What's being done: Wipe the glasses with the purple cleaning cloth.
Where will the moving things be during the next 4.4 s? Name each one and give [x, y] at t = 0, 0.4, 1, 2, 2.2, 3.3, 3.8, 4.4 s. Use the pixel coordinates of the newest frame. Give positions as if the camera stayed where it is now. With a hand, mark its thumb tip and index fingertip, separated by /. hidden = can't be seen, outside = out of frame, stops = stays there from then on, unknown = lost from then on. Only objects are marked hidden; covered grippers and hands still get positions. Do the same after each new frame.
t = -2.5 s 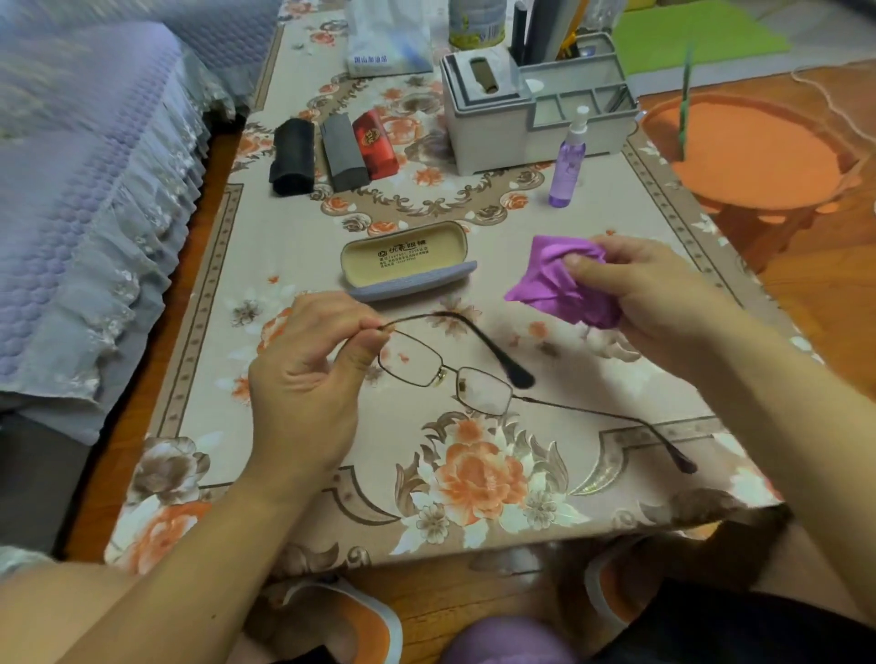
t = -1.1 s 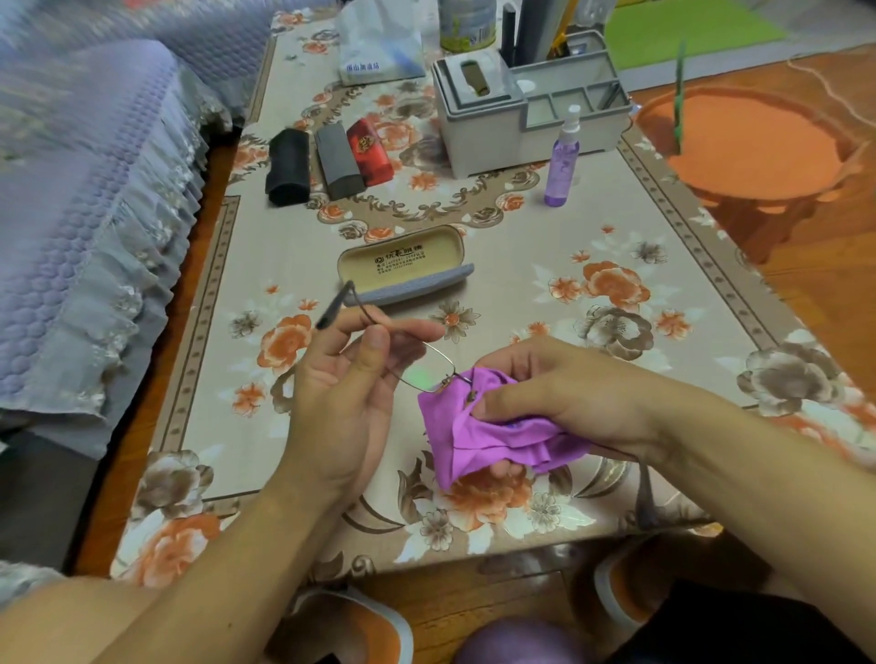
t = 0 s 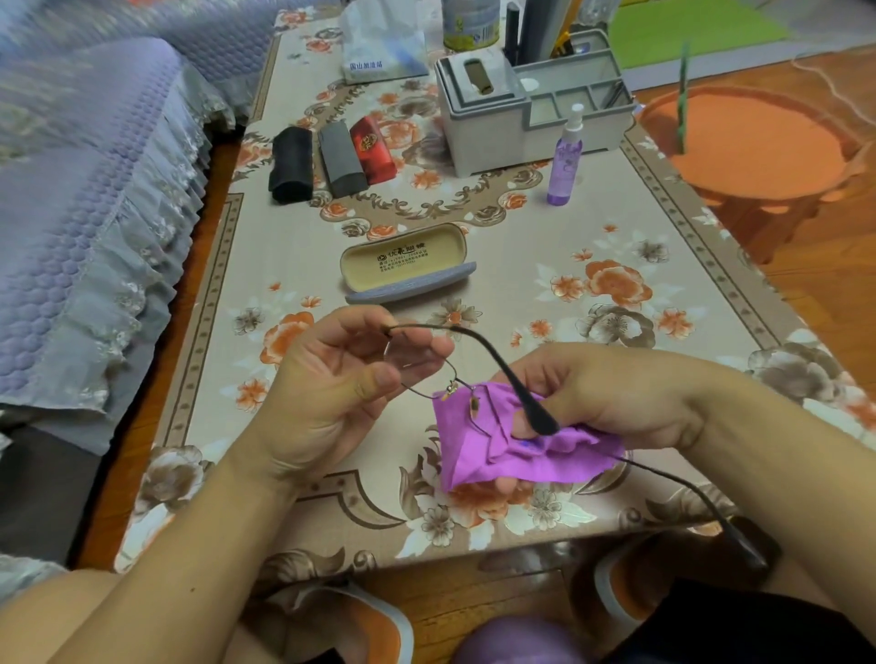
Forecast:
metal-framed glasses: [458, 385] [460, 378] [472, 385] [439, 375] [442, 359] [449, 373] [457, 374] [459, 426]
purple cleaning cloth: [509, 438] [518, 441] [497, 422] [461, 379] [470, 411] [484, 435] [481, 436] [462, 455]
left hand: [407, 360]/[405, 311] [403, 351]/[399, 307] [425, 362]/[424, 313] [368, 338]/[367, 297] [386, 346]/[383, 304] [387, 340]/[389, 300] [410, 353]/[410, 312] [431, 372]/[443, 334]
right hand: [505, 448]/[493, 454] [485, 412]/[484, 450] [483, 423]/[483, 416] [515, 396]/[475, 377] [496, 394]/[499, 388] [491, 433]/[463, 435] [469, 413]/[468, 426] [465, 424]/[454, 445]

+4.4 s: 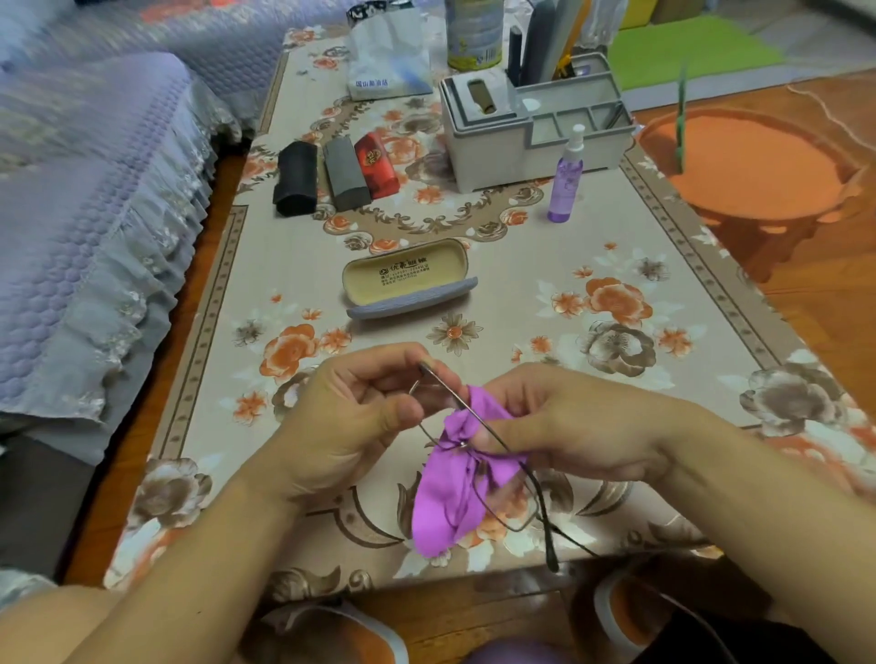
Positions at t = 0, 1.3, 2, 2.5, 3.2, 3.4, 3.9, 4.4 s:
metal-framed glasses: [460, 444] [467, 406] [460, 399] [456, 391] [470, 402] [456, 394] [484, 433] [491, 435]
purple cleaning cloth: [461, 472] [511, 487] [486, 456] [493, 441] [498, 452] [507, 383] [488, 403] [478, 431]
left hand: [432, 389]/[444, 351] [423, 370]/[423, 329] [404, 365]/[407, 325] [393, 356]/[394, 317] [427, 372]/[430, 331] [405, 360]/[411, 318] [454, 399]/[465, 358] [451, 399]/[461, 359]
right hand: [465, 441]/[454, 462] [496, 469]/[486, 476] [478, 408]/[469, 442] [486, 410]/[471, 435] [483, 422]/[469, 438] [506, 356]/[486, 372] [497, 376]/[462, 389] [487, 381]/[466, 429]

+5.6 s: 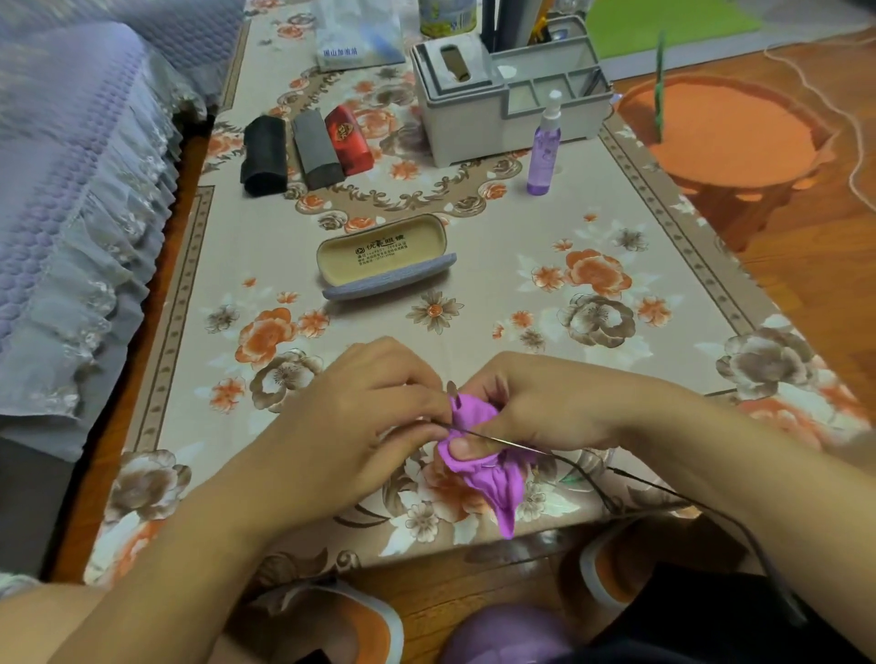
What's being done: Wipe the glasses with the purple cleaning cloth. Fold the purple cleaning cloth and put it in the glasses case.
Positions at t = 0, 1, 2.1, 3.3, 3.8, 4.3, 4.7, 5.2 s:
metal-framed glasses: [509, 446] [446, 302] [462, 312] [563, 440] stops
purple cleaning cloth: [483, 459] [546, 296] [546, 301] [485, 340] [420, 361] [443, 380] [567, 331] [468, 416]
left hand: [445, 418]/[451, 414] [353, 297]/[345, 286] [382, 314]/[376, 308] [462, 372]/[457, 359] [393, 333]/[398, 324] [489, 268]/[516, 272] [517, 265]/[531, 282] [389, 336]/[410, 343]
right hand: [447, 445]/[469, 459] [528, 262]/[524, 283] [519, 279]/[510, 287] [478, 300]/[480, 302] [501, 355]/[471, 334] [524, 311]/[551, 357] [685, 270]/[688, 309] [636, 370]/[536, 369]

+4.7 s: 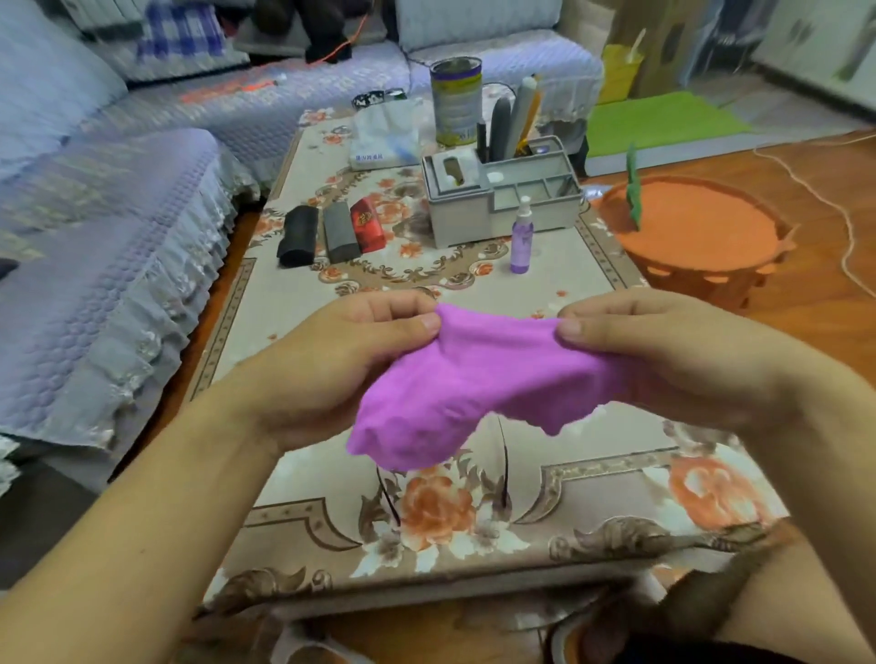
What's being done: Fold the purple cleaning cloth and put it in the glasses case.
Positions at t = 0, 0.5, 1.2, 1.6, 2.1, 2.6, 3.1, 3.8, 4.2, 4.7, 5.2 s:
purple cleaning cloth: [472, 376] [404, 440] [398, 408] [403, 405] [477, 460] [508, 448] [415, 440] [363, 409] [362, 426] [392, 406] [404, 376]
left hand: [443, 330]/[452, 342] [360, 378]/[368, 381] [332, 394]/[326, 382] [325, 378]/[350, 341] [448, 535]/[482, 516] [453, 423]/[472, 401] [373, 367]/[398, 376] [347, 390]/[366, 397] [346, 369]/[348, 376] [345, 368]/[380, 353] [345, 359]/[359, 325]
right hand: [544, 337]/[551, 364] [525, 408]/[469, 409] [519, 388]/[500, 403] [511, 355]/[478, 339] [498, 345]/[499, 375] [481, 361]/[510, 382] [500, 378]/[451, 403] [516, 347]/[497, 331] [437, 418]/[435, 424] [463, 397]/[456, 404] [479, 348]/[467, 359]

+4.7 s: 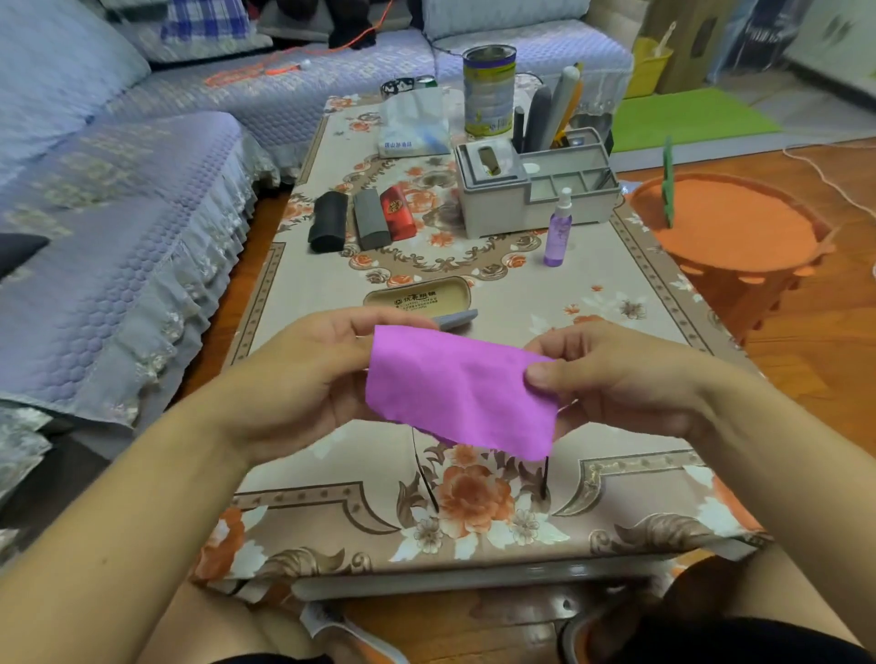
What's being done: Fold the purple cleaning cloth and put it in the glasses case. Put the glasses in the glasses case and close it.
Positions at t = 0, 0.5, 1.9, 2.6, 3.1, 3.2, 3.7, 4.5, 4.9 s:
metal-framed glasses: [545, 479] [545, 479] [545, 479] [545, 479] [545, 479] [545, 479] [447, 366] [435, 401] [482, 351]
purple cleaning cloth: [461, 390] [469, 362] [404, 297] [421, 339] [397, 330] [392, 329] [367, 319] stops
light blue-gray glasses case: [419, 301] [419, 301] [402, 300] [419, 325] [420, 305] stops
left hand: [408, 351]/[441, 337] [403, 343]/[417, 309] [368, 296]/[380, 305] [384, 336]/[381, 340] [371, 383]/[384, 370] [384, 398]/[394, 383] [417, 400]/[417, 397] [434, 435]/[432, 434] [445, 341]/[446, 304]
right hand: [523, 385]/[512, 393] [535, 337]/[522, 347] [445, 291]/[443, 301] [473, 326]/[466, 332] [540, 342]/[517, 334] [552, 371]/[529, 364] [539, 403]/[525, 400] [498, 422]/[489, 409] [530, 384]/[528, 356]

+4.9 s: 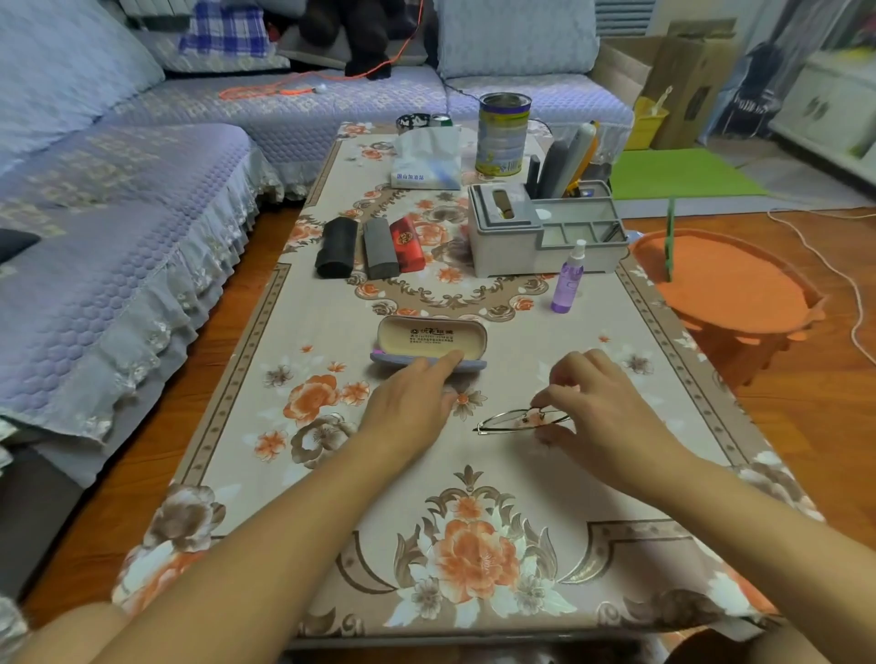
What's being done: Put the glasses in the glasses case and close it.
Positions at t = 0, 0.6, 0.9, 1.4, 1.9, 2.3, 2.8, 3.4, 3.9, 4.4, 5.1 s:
metal-framed glasses: [520, 419] [448, 459] [429, 447] [439, 475] [413, 490] [440, 443] [445, 428] [395, 415] stops
purple cleaning cloth: [376, 355] [422, 474] [417, 479] [415, 483] [395, 492] [418, 457] [428, 448] [378, 430] [383, 436] [375, 431] [386, 436]
light blue-gray glasses case: [430, 342] [443, 486] [441, 488] [445, 499] [441, 507] [446, 464] [456, 429] [396, 407] [399, 412] [393, 405] [406, 410]
left hand: [455, 383]/[457, 345] [385, 479]/[423, 450] [415, 504]/[416, 463] [386, 501]/[424, 461] [385, 491]/[429, 457] [382, 484]/[411, 439] [400, 406]/[428, 396] [371, 421]/[384, 394] [376, 429]/[389, 395] [370, 423]/[381, 389] [340, 415]/[378, 389]
right hand: [541, 437]/[541, 408] [469, 454]/[459, 432] [453, 450]/[448, 425] [468, 491]/[478, 473] [423, 492]/[434, 475] [505, 355]/[503, 357] [455, 391]/[460, 421] [411, 415]/[410, 404] [414, 414]/[413, 424] [418, 417]/[419, 424] [486, 341]/[472, 346]

